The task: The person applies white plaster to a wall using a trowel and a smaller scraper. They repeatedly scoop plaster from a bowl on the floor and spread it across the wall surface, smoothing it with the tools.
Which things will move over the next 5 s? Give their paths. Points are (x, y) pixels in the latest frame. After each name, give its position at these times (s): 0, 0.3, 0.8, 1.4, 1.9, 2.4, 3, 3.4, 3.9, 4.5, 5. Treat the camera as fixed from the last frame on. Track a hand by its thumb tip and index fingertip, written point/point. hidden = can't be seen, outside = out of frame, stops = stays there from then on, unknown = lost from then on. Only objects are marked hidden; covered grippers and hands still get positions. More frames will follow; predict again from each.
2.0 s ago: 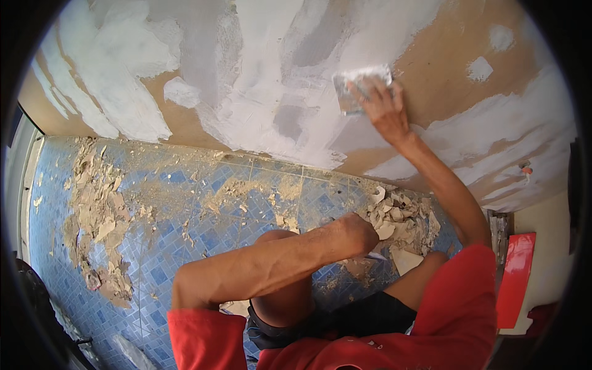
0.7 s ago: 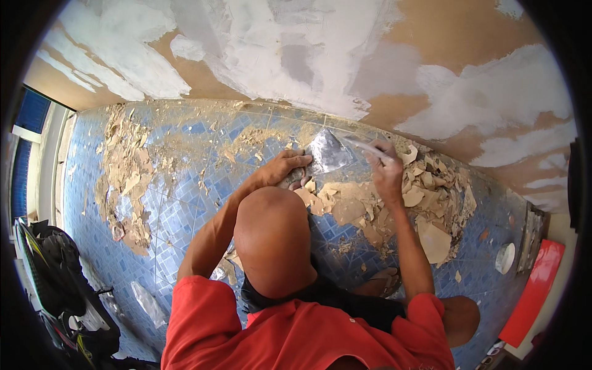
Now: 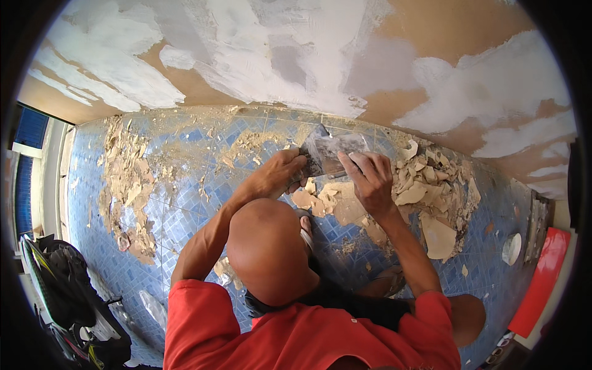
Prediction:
wide rectangular metal trowel: (340, 153) (447, 96) (443, 164) (489, 240) (507, 241) (497, 251) (492, 281) (451, 265) (374, 234) (384, 220) (331, 149)
small metal scraper with handle: (312, 157) (307, 172) (324, 166) (367, 140) (319, 146) (334, 152) (419, 209) (473, 216) (475, 219) (291, 177) (259, 206)
white plaster bowl: (512, 249) (512, 249) (512, 249) (512, 249) (512, 249) (507, 252) (485, 250) (414, 228) (375, 203) (364, 204) (355, 196)
left hand: (308, 159)/(305, 173) (294, 182)/(289, 189) (312, 171)/(307, 180) (354, 139)/(347, 140) (315, 149)/(310, 150) (330, 157)/(318, 154) (411, 213)/(400, 214) (454, 223)/(447, 226) (441, 241)/(441, 228) (275, 193)/(277, 187) (240, 216)/(244, 211)
right hand: (354, 169)/(343, 154) (454, 122)/(451, 111) (452, 170)/(449, 165) (492, 246)/(491, 248) (508, 246)/(507, 246) (499, 255)/(499, 256) (496, 285)/(496, 281) (434, 272)/(435, 266) (382, 239)/(389, 237) (387, 233)/(390, 227) (337, 154)/(343, 148)

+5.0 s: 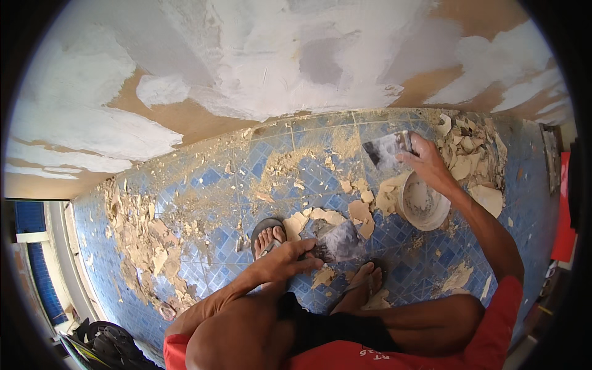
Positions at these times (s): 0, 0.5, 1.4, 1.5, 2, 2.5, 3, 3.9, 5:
wide rectangular metal trowel: (388, 152) (352, 99) (355, 98) (347, 99) (328, 104) (333, 100) (293, 105) (297, 92) (280, 71)
small metal scraper with handle: (337, 243) (220, 249) (241, 251) (242, 251) (255, 251) (248, 254) (253, 251) (252, 252) (262, 246)
left hand: (321, 263)/(318, 253) (227, 268)/(226, 259) (239, 269)/(237, 260) (241, 269)/(238, 259) (246, 271)/(243, 261) (245, 271)/(240, 263) (245, 272)/(242, 264) (244, 272)/(240, 264) (253, 269)/(247, 263)
right hand: (398, 156)/(400, 146) (363, 104)/(367, 97) (353, 107)/(359, 104) (349, 107)/(356, 103) (335, 110)/(343, 110) (335, 107)/(343, 106) (300, 112)/(307, 110) (301, 100)/(307, 101) (285, 84)/(294, 79)

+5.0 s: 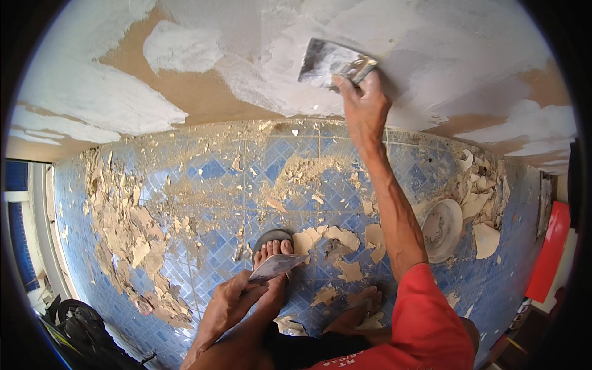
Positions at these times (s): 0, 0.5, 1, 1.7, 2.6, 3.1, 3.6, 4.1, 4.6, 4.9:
wide rectangular metal trowel: (335, 66) (345, 43) (350, 45) (427, 69) (441, 30) (476, 64) (508, 42) hidden (388, 137) (396, 128)
small metal scraper with handle: (274, 267) (281, 262) (281, 263) (271, 251) (266, 247) (259, 183) (215, 135) (199, 113) (290, 129) (210, 138)
left hand: (263, 293)/(255, 285) (269, 287)/(262, 281) (270, 288)/(264, 282) (260, 278)/(259, 266) (257, 272)/(256, 262) (246, 214)/(248, 199) (202, 177)/(198, 159) (175, 217)/(169, 167) (246, 190)/(249, 151) (169, 180)/(157, 159)
right hand: (339, 83)/(348, 80) (345, 59)/(366, 64) (350, 58)/(366, 66) (426, 80)/(425, 85) (443, 51)/(434, 57) (480, 70)/(466, 72) (512, 48)/(496, 50) (502, 7)/(485, 12) (382, 134)/(383, 140) (387, 129)/(383, 131)

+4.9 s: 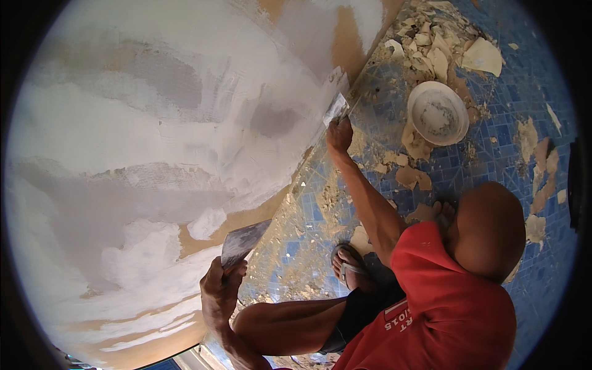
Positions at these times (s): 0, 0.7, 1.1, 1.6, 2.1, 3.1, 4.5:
wide rectangular metal trowel: (337, 109) (330, 101) (334, 107) (305, 94) (302, 100) (279, 91) (357, 88)
small metal scraper with handle: (241, 243) (247, 245) (253, 238) (250, 244) (257, 238) (243, 232) (254, 193)
left hand: (242, 268)/(232, 265) (246, 268)/(238, 262) (251, 263)/(244, 257) (248, 268)/(243, 263) (253, 263)/(247, 258) (241, 259)/(237, 254) (245, 216)/(252, 220)
right hand: (333, 119)/(335, 120) (326, 101)/(329, 112) (329, 113)/(330, 116) (294, 113)/(314, 95) (292, 119)/(306, 100) (274, 118)/(289, 84) (366, 85)/(360, 78)

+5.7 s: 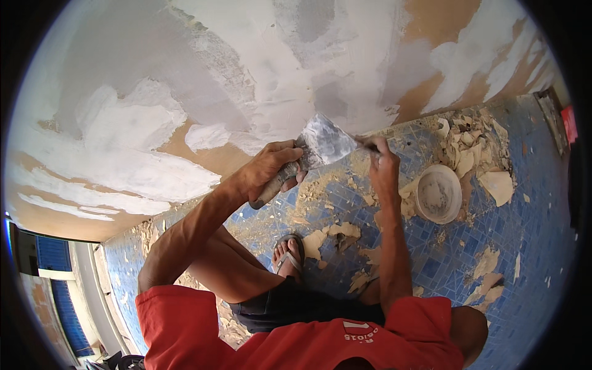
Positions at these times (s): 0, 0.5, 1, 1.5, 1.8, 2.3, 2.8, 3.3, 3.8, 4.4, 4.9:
wide rectangular metal trowel: (364, 144) (350, 151) (347, 157) (329, 181) (365, 155) (318, 155) (367, 174) (373, 120) (296, 137) (229, 169) (461, 175)
small metal scraper with handle: (321, 144) (318, 144) (326, 155) (329, 158) (302, 142) (304, 177) (289, 197) (272, 233) (248, 221) (260, 219) (274, 191)
left hand: (302, 148)/(305, 161) (301, 150)/(294, 162) (301, 159)/(293, 164) (307, 160)/(300, 157) (285, 146)/(284, 161) (297, 175)/(292, 190) (273, 195)/(268, 200) (245, 237)/(242, 234) (222, 229)/(220, 223) (228, 225)/(225, 219) (265, 214)/(265, 191)
right hand: (368, 155)/(368, 144) (359, 143)/(350, 134) (345, 146)/(339, 146) (324, 168)/(317, 167) (366, 163)/(369, 163) (337, 173)/(325, 159) (374, 179)/(379, 176) (367, 129)/(369, 125) (297, 147)/(301, 136) (242, 182)/(233, 165) (468, 178)/(469, 174)

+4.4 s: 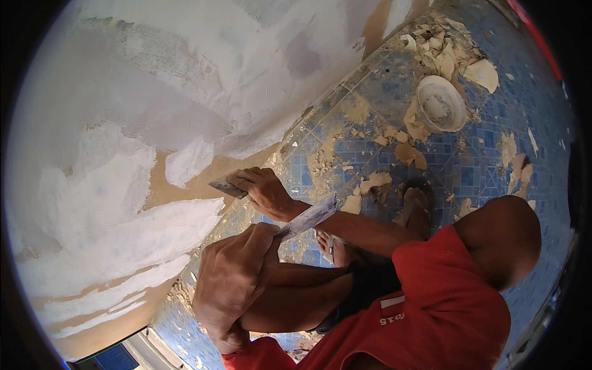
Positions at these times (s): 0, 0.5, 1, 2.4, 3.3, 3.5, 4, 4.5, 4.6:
wide rectangular metal trowel: (228, 186) (455, 76) (447, 106) (460, 93) (463, 82) (448, 87) (411, 83) (326, 99) (325, 104)
small metal scraper with handle: (306, 218) (299, 178) (402, 84) (410, 97) (427, 89) (419, 90) (356, 130) (305, 202) (308, 202)
left hand: (273, 246)/(267, 243) (305, 210)/(289, 185) (418, 101)/(404, 96) (403, 103)/(407, 110) (422, 96)/(426, 107) (417, 97)/(421, 109) (344, 140)/(347, 157) (276, 220)/(280, 227) (280, 222)/(284, 228)
right hand: (249, 192)/(231, 179) (462, 77)/(460, 73) (449, 107)/(451, 110) (464, 96)/(458, 91) (470, 92)/(461, 81) (460, 99)/(448, 91) (420, 81)/(412, 80) (328, 96)/(329, 97) (328, 103)/(328, 104)

